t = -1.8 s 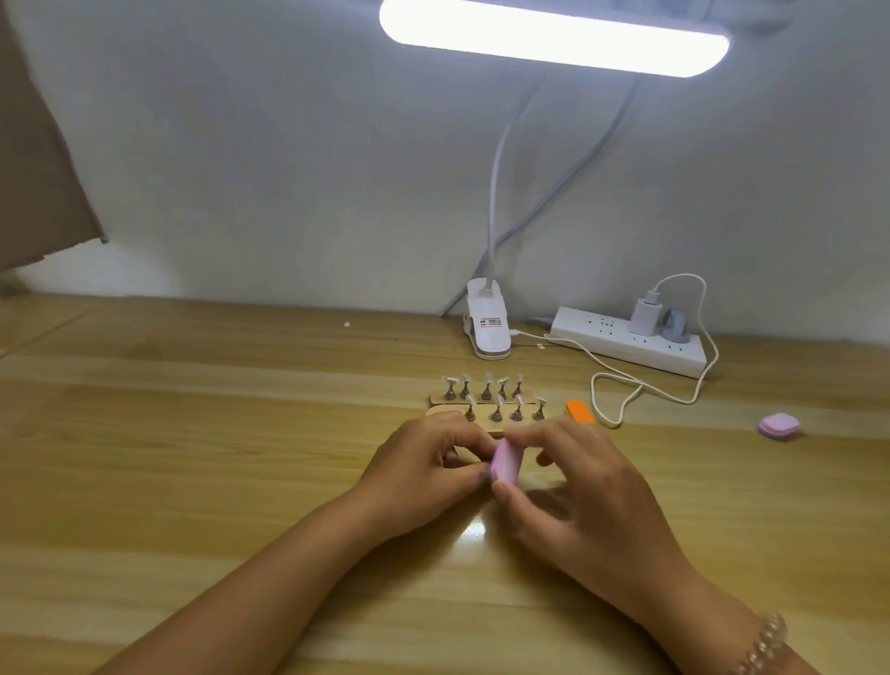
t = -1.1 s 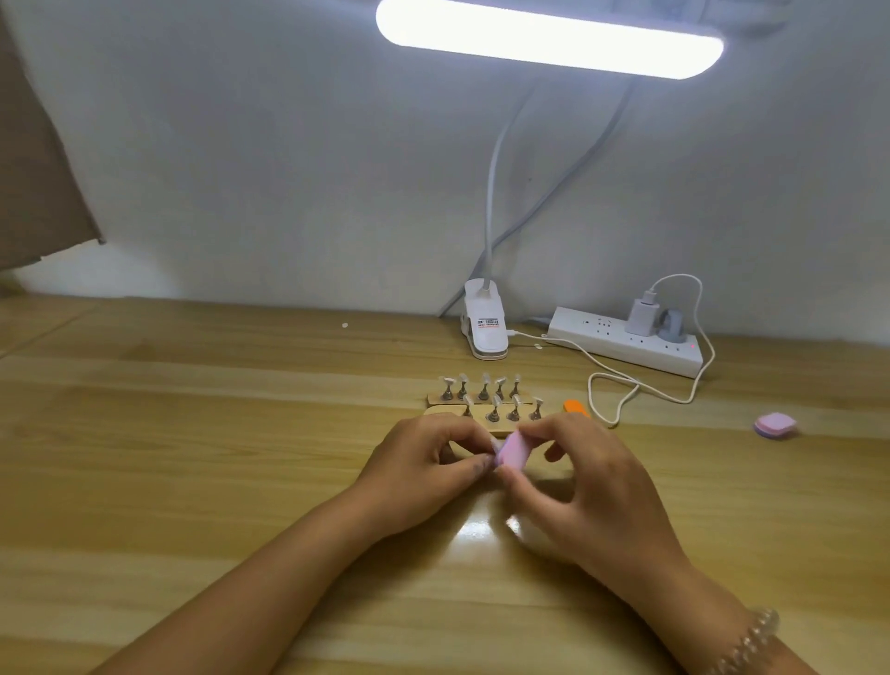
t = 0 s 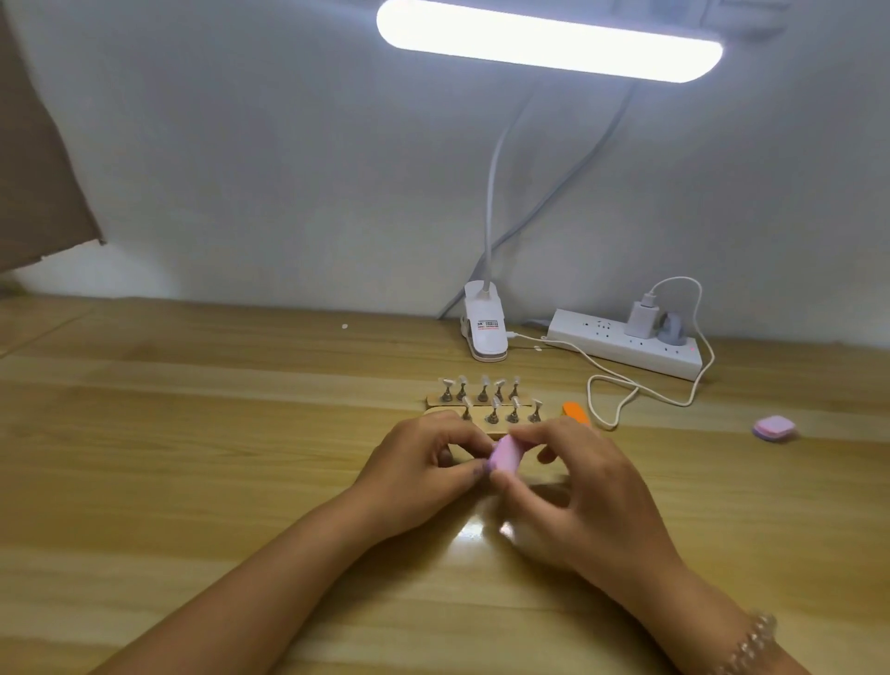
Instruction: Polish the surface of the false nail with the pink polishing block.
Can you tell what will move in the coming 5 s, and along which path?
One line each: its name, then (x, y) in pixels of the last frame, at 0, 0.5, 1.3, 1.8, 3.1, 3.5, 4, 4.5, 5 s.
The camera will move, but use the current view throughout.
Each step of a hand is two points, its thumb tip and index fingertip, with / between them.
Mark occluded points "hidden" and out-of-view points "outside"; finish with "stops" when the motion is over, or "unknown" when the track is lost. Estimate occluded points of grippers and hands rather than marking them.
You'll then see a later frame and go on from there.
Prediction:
pink polishing block: (505, 455) (500, 471) (517, 446) (518, 446) (510, 454) (541, 431) (517, 442) (501, 458) (537, 434)
right hand: (494, 478)/(509, 448) (492, 494)/(507, 459) (505, 467)/(519, 439) (503, 470)/(519, 439) (496, 478)/(515, 444) (527, 452)/(545, 430) (506, 466)/(519, 432) (493, 480)/(509, 444) (519, 452)/(536, 433)

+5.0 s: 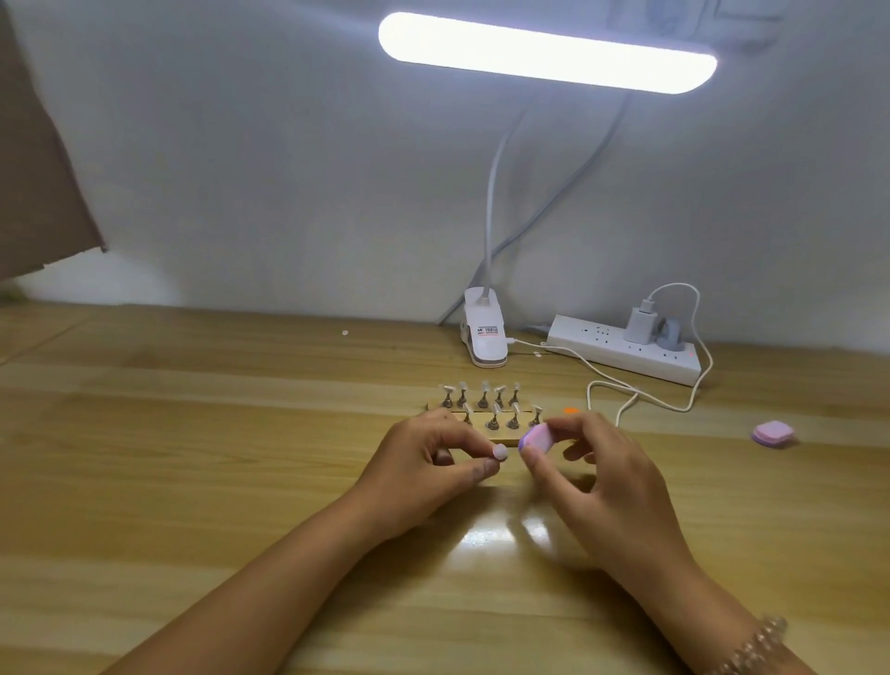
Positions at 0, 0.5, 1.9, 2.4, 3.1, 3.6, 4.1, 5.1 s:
pink polishing block: (537, 440) (518, 452) (522, 456) (521, 459) (527, 450) (503, 467) (509, 466) (507, 458)
left hand: (497, 463)/(506, 454) (498, 479)/(501, 472) (506, 481)/(502, 473) (500, 478)/(503, 471) (497, 476)/(509, 470) (499, 478)/(512, 468) (499, 481)/(509, 471) (492, 478)/(503, 472)
right hand: (520, 458)/(536, 439) (502, 471)/(523, 449) (500, 474)/(526, 453) (502, 477)/(525, 459) (516, 472)/(526, 437) (494, 489)/(503, 454) (497, 486)/(517, 457) (495, 485)/(505, 450)

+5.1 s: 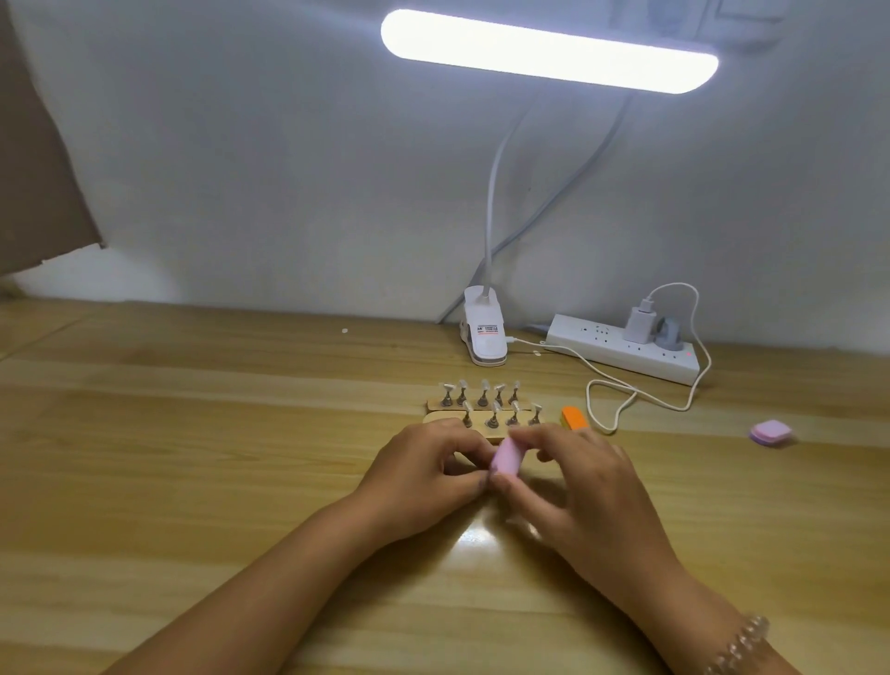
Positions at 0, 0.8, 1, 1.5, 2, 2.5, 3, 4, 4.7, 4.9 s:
pink polishing block: (508, 457) (504, 467) (525, 445) (515, 453) (507, 463) (551, 429) (548, 435) (540, 437) (512, 469) (523, 455)
false nail on small metal stand: hidden hidden (498, 466) (495, 459) (493, 453) (490, 447) (447, 409) hidden (444, 412) (444, 412)
left hand: (493, 476)/(503, 471) (492, 476)/(504, 469) (496, 475)/(504, 471) (498, 476)/(500, 472) (495, 476)/(499, 473) (483, 458)/(493, 458) (451, 415)/(447, 417) (472, 425)/(474, 420) (503, 476)/(508, 472) (508, 474)/(511, 470)
right hand: (495, 483)/(506, 448) (495, 489)/(504, 450) (512, 473)/(529, 440) (502, 474)/(517, 447) (495, 485)/(512, 453) (538, 445)/(553, 427) (540, 441)/(554, 424) (534, 449)/(547, 430) (498, 490)/(522, 468) (506, 475)/(534, 458)

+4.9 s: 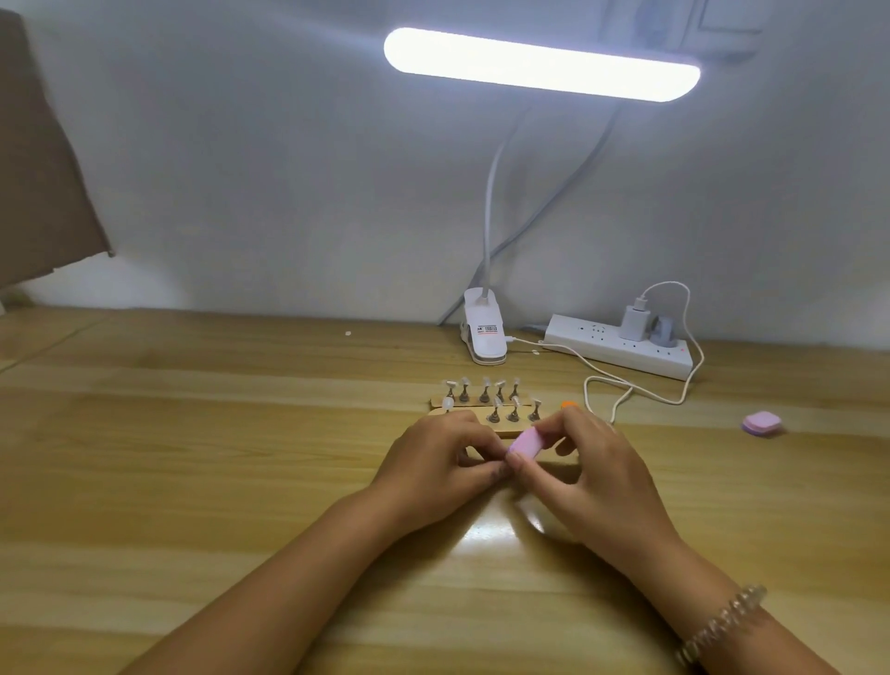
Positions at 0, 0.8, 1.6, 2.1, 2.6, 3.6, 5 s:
pink polishing block: (524, 445) (519, 451) (521, 443) (521, 440) (538, 431) (526, 443) (511, 461)
left hand: (510, 465)/(513, 461) (510, 465)/(511, 459) (502, 462)/(511, 458) (503, 462)/(512, 458) (507, 467)/(513, 462) (508, 465)/(510, 459) (494, 455)/(516, 446)
right hand: (509, 464)/(535, 448) (507, 468)/(532, 451) (505, 460)/(525, 439) (510, 465)/(521, 430) (523, 451)/(540, 429) (507, 460)/(532, 444) (505, 491)/(514, 447)

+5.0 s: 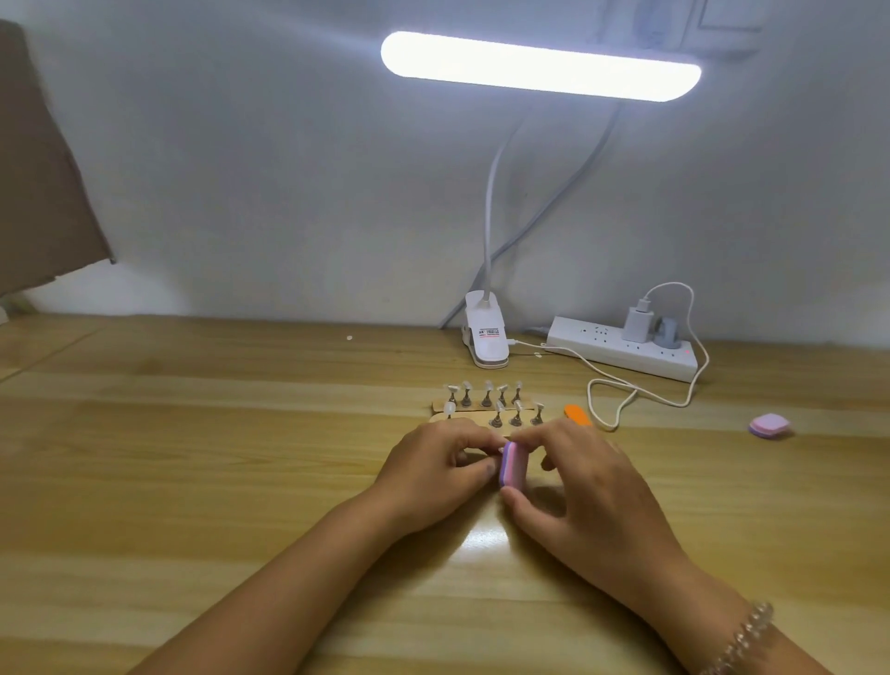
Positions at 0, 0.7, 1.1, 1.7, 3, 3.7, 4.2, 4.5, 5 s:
pink polishing block: (513, 466) (526, 446) (524, 445) (516, 459) (523, 447) (523, 442) (512, 456) (524, 444) (517, 445)
right hand: (508, 497)/(516, 452) (518, 473)/(531, 430) (511, 473)/(530, 438) (501, 479)/(524, 450) (507, 469)/(526, 442) (512, 462)/(527, 438) (498, 476)/(520, 447) (512, 466)/(532, 441) (508, 465)/(522, 440)

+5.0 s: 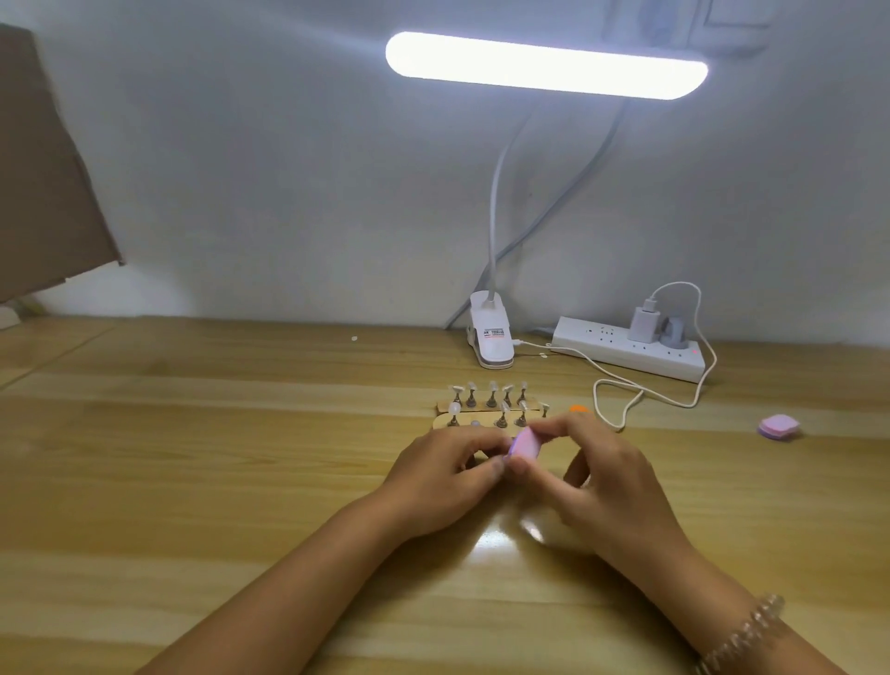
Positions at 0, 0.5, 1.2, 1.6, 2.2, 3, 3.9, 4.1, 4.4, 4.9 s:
pink polishing block: (523, 445) (522, 452) (525, 453) (534, 444) (529, 442) (522, 446) (541, 437) (531, 445) (548, 439) (534, 444)
left hand: (510, 458)/(521, 466) (506, 454)/(521, 462) (508, 454)/(524, 463) (512, 454)/(526, 460) (510, 459)/(525, 467) (506, 453)/(520, 454) (508, 453)/(527, 451) stops
right hand: (513, 466)/(528, 441) (509, 477)/(532, 445) (511, 475)/(540, 448) (514, 465)/(545, 444) (514, 463)/(532, 442) (513, 476)/(528, 431) (523, 461)/(554, 436) (515, 471)/(548, 444) (527, 459)/(566, 438) (516, 468)/(553, 444)

